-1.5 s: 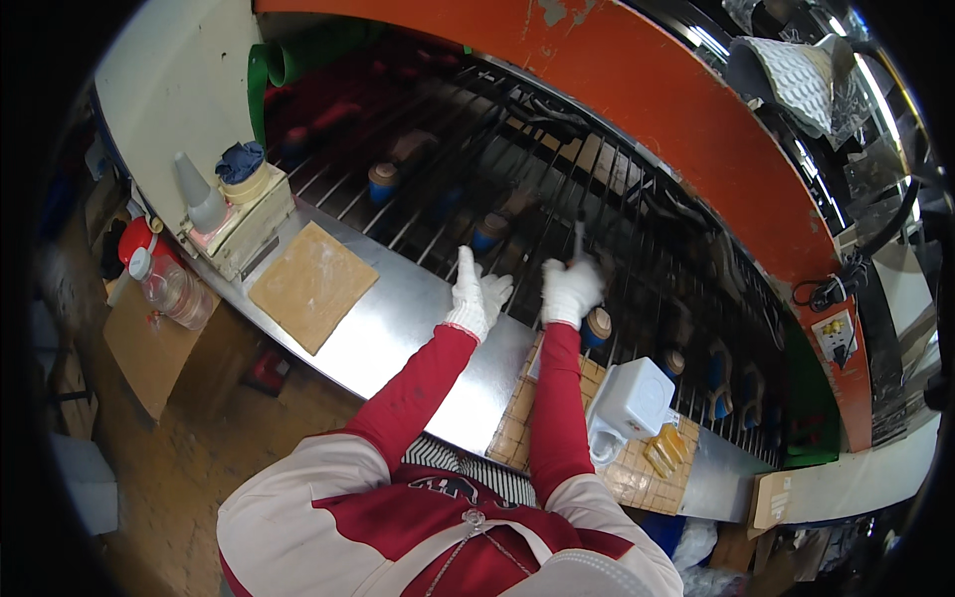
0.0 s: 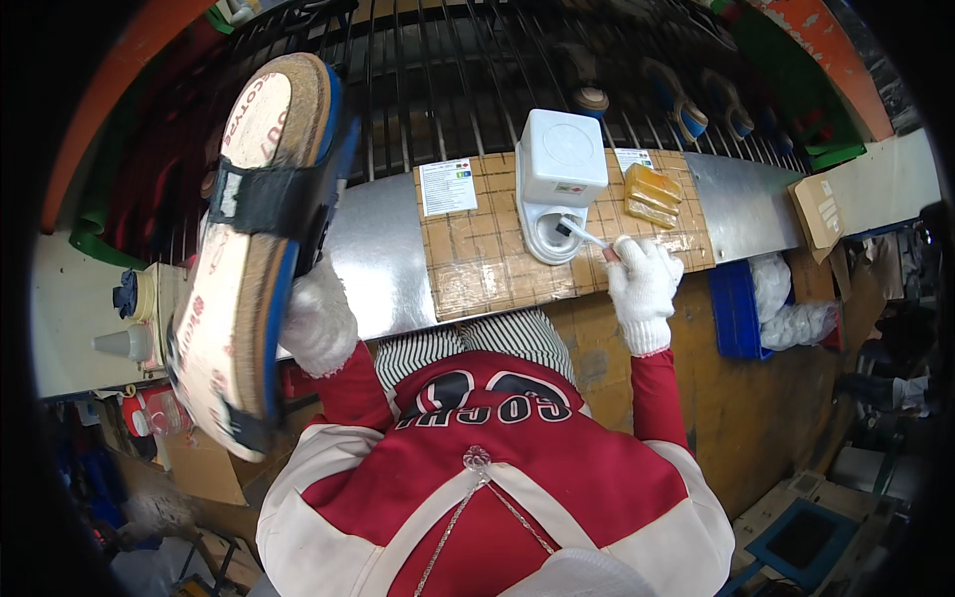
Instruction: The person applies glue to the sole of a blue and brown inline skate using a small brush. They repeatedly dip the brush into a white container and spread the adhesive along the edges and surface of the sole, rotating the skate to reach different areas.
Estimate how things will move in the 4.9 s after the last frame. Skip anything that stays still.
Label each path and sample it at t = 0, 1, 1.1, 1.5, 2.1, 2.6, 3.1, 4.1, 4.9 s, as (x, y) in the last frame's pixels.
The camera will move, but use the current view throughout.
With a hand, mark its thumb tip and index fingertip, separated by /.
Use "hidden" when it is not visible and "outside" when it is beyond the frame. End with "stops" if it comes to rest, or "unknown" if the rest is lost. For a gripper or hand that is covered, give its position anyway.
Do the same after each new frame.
small white-handled glue brush: (586, 237) (567, 210) (551, 213) (522, 178) (526, 184) (521, 212) (519, 252) (504, 216) (511, 212)
black-strapped sandal on blue last: (261, 246) (460, 240) (469, 238) (479, 250) (479, 246) (466, 241) (445, 240) (445, 249) (432, 223)
left hand: (252, 297)/(254, 227) (462, 240)/(437, 215) (468, 240)/(449, 216) (466, 258)/(461, 242) (464, 254)/(457, 239) (453, 242)/(450, 221) (448, 243)/(424, 225) (444, 242)/(442, 230) (448, 226)/(417, 205)
right hand: (608, 257)/(615, 255) (597, 241)/(606, 228) (581, 240)/(590, 221) (540, 213)/(547, 199) (560, 204)/(566, 183) (564, 210)/(572, 190) (543, 262)/(542, 250) (547, 232)/(552, 212) (538, 248)/(537, 246)

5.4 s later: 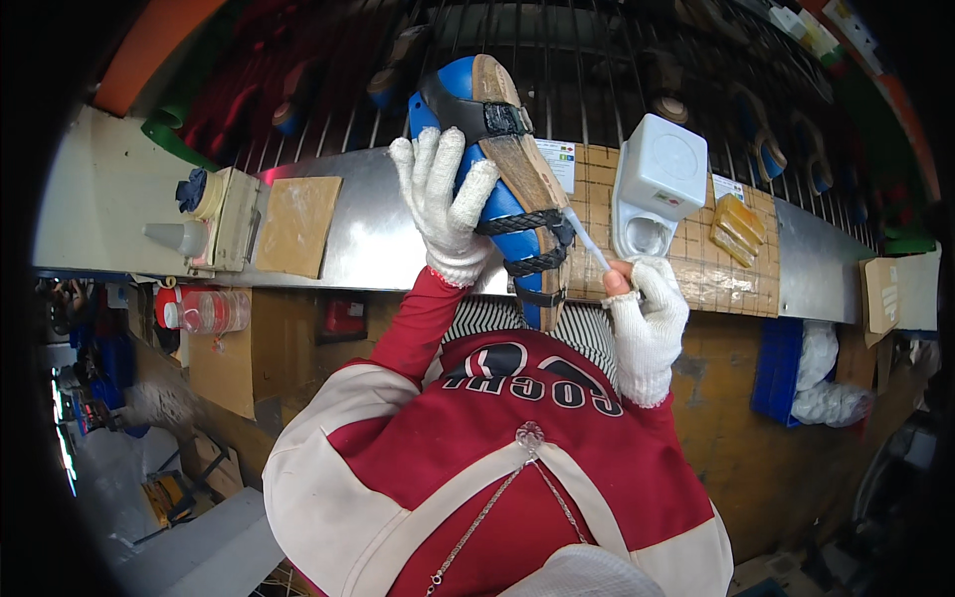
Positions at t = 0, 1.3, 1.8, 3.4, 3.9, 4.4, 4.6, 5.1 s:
small white-handled glue brush: (586, 240) (592, 239) (595, 258) (604, 220) (608, 203) (597, 168) (605, 193) (669, 247)
black-strapped sandal on blue last: (507, 187) (513, 187) (509, 186) (518, 178) (558, 172) (564, 193) (565, 225) (552, 228)
left hand: (515, 190)/(498, 165) (515, 188)/(494, 148) (499, 183)/(486, 142) (502, 179)/(495, 139) (550, 190)/(526, 136) (563, 280)/(577, 208) (563, 312)/(584, 240) (545, 264)/(564, 213)
right hand: (607, 276)/(610, 268) (610, 275)/(619, 266) (616, 285)/(623, 277) (618, 262)/(624, 254) (623, 230)/(635, 213) (617, 193)/(625, 170) (620, 216)/(627, 197) (687, 274)/(692, 268)

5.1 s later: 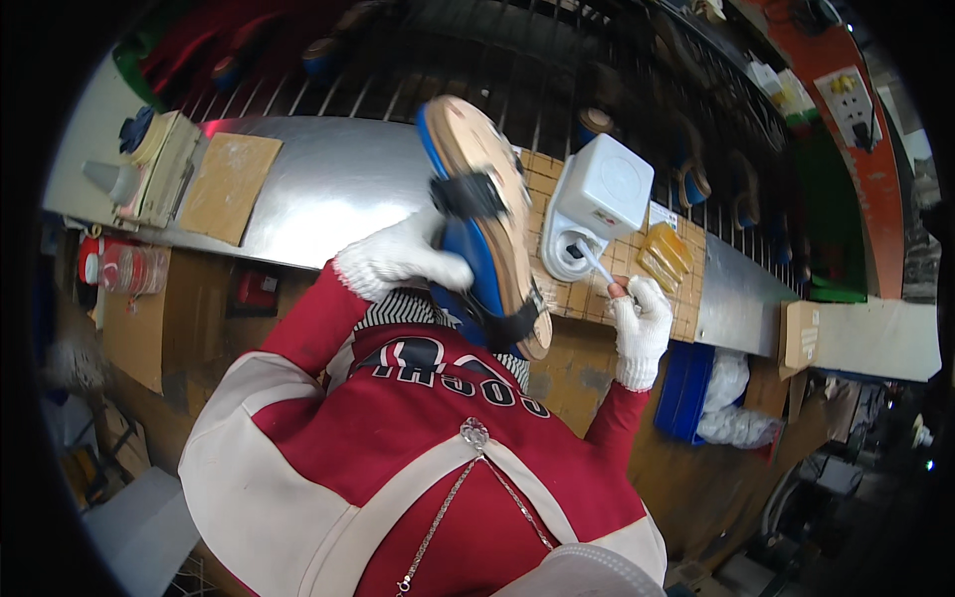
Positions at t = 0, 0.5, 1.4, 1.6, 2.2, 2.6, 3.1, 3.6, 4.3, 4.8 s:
small white-handled glue brush: (594, 261) (591, 265) (551, 207) (548, 183) (541, 225) (537, 249) (567, 202) (550, 219) (535, 250) (543, 282)
black-strapped sandal on blue last: (485, 227) (441, 240) (492, 249) (488, 246) (485, 239) (488, 217) (492, 231) (487, 233) (471, 222) (469, 214)
left hand: (473, 262)/(498, 213) (382, 177)/(459, 185) (485, 247)/(494, 210) (479, 248)/(490, 212) (472, 213)/(495, 194) (469, 181)/(499, 175) (455, 200)/(495, 186) (458, 192)/(499, 188) (464, 195)/(467, 176) (458, 177)/(469, 170)
right hand: (608, 289)/(614, 284) (611, 289)/(618, 287) (571, 241)/(584, 233) (572, 219)/(584, 211) (565, 252)/(579, 240) (563, 273)/(578, 261) (581, 243)/(593, 236) (572, 256)/(575, 252) (557, 283)/(566, 273) (565, 305)/(576, 291)

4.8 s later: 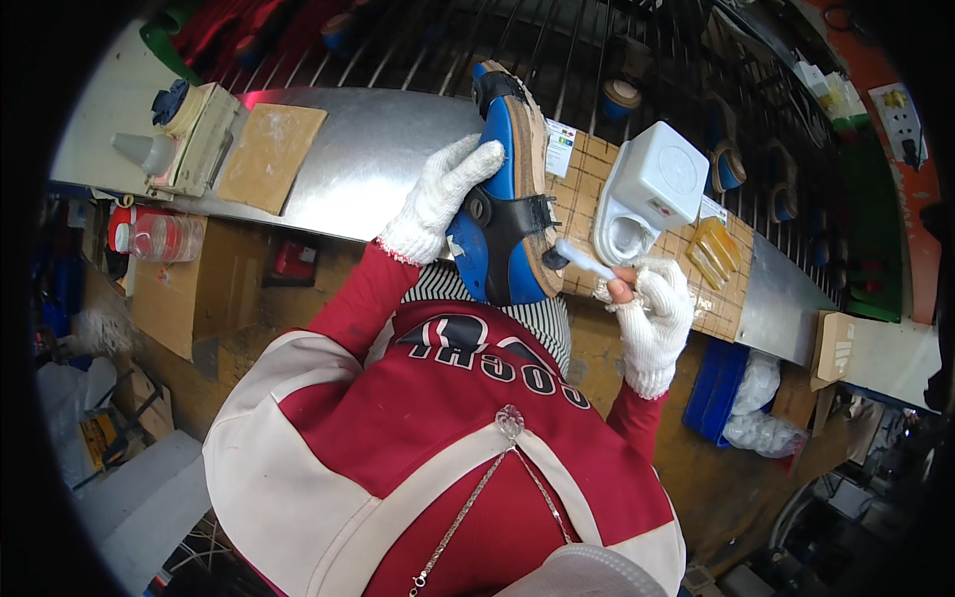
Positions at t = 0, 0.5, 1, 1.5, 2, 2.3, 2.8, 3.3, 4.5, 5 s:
small white-handled glue brush: (583, 261) (579, 246) (549, 226) (523, 233) (512, 253) (564, 122) (555, 144) (595, 144) (686, 64) (653, 264)
black-strapped sandal on blue last: (510, 187) (505, 189) (501, 206) (488, 223) (481, 190) (485, 182) (438, 98) (452, 32) (468, 21) (468, 21)
black-strapped sandal on blue last: (621, 82) (621, 82) (621, 82) (621, 82) (621, 82) (621, 82) (621, 82) (621, 82) (555, 95) (489, 156)
left hand: (500, 148)/(512, 143) (485, 128)/(519, 141) (519, 190)/(538, 173) (496, 225)/(526, 217) (425, 150)/(493, 156) (429, 143)/(501, 150) (420, 94)/(461, 106) (421, 42)/(452, 46) (508, 96)/(553, 99) (500, 214)/(494, 137)
right hand: (605, 287)/(617, 274) (599, 268)/(611, 251) (568, 241)/(577, 221) (567, 236)/(575, 215) (551, 274)/(565, 267) (591, 166)/(604, 164) (572, 177)/(578, 179) (596, 177)/(579, 188) (618, 87)/(651, 105) (658, 292)/(665, 292)

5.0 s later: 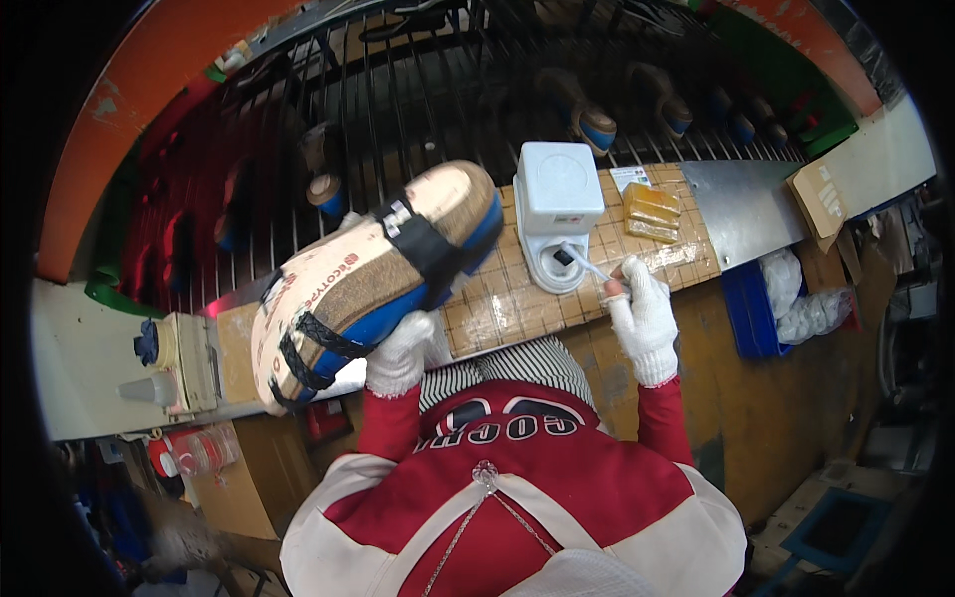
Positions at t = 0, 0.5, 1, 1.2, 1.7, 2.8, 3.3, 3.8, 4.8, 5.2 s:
small white-handled glue brush: (586, 264) (580, 266) (580, 259) (564, 276) (495, 237) (498, 259) (513, 302) (518, 296) (521, 297) (506, 255)
black-strapped sandal on blue last: (380, 284) (388, 326) (472, 294) (480, 285) (473, 295) (448, 273) (439, 260) (440, 256) (441, 253) (444, 247)
left hand: (422, 317)/(386, 257) (349, 300)/(352, 240) (452, 283)/(404, 244) (469, 278)/(445, 261) (467, 297)/(457, 292) (441, 266)/(428, 265) (431, 240)/(403, 229) (428, 244)/(402, 215) (429, 244)/(398, 200) (429, 246)/(400, 197)
right hand: (605, 285)/(612, 279) (608, 279)/(614, 274) (606, 274)/(612, 273) (593, 287)/(604, 272) (528, 264)/(537, 250) (530, 269)/(539, 250) (542, 286)/(551, 266) (545, 312)/(545, 307) (542, 308)/(544, 306) (537, 277)/(543, 268)

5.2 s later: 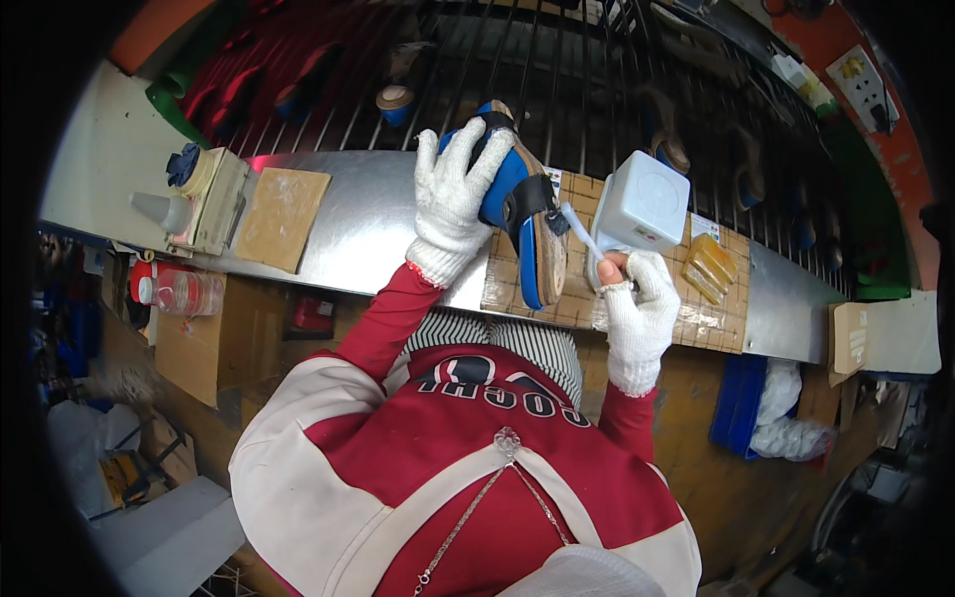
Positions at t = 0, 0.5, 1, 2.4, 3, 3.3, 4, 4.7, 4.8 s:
small white-handled glue brush: (580, 233) (591, 239) (618, 191) (638, 287) (626, 242) (614, 202) (618, 207) (625, 215) (626, 206)
black-strapped sandal on blue last: (521, 201) (528, 195) (556, 172) (506, 251) (559, 262) (549, 263) stops
left hand: (508, 193)/(511, 134) (515, 190)/(509, 120) (553, 243)/(540, 146) (455, 187)/(524, 200) (555, 258)/(564, 230) (552, 270)/(559, 235) (546, 242)/(551, 226) (555, 249)/(560, 233) (554, 246)/(560, 230)
right hand: (599, 266)/(606, 261) (602, 266)/(613, 255) (628, 220)/(637, 207) (657, 301)/(665, 306) (640, 272)/(653, 261) (632, 238)/(645, 228) (636, 232)/(648, 219) (649, 247)/(663, 236) (649, 244)/(664, 232)

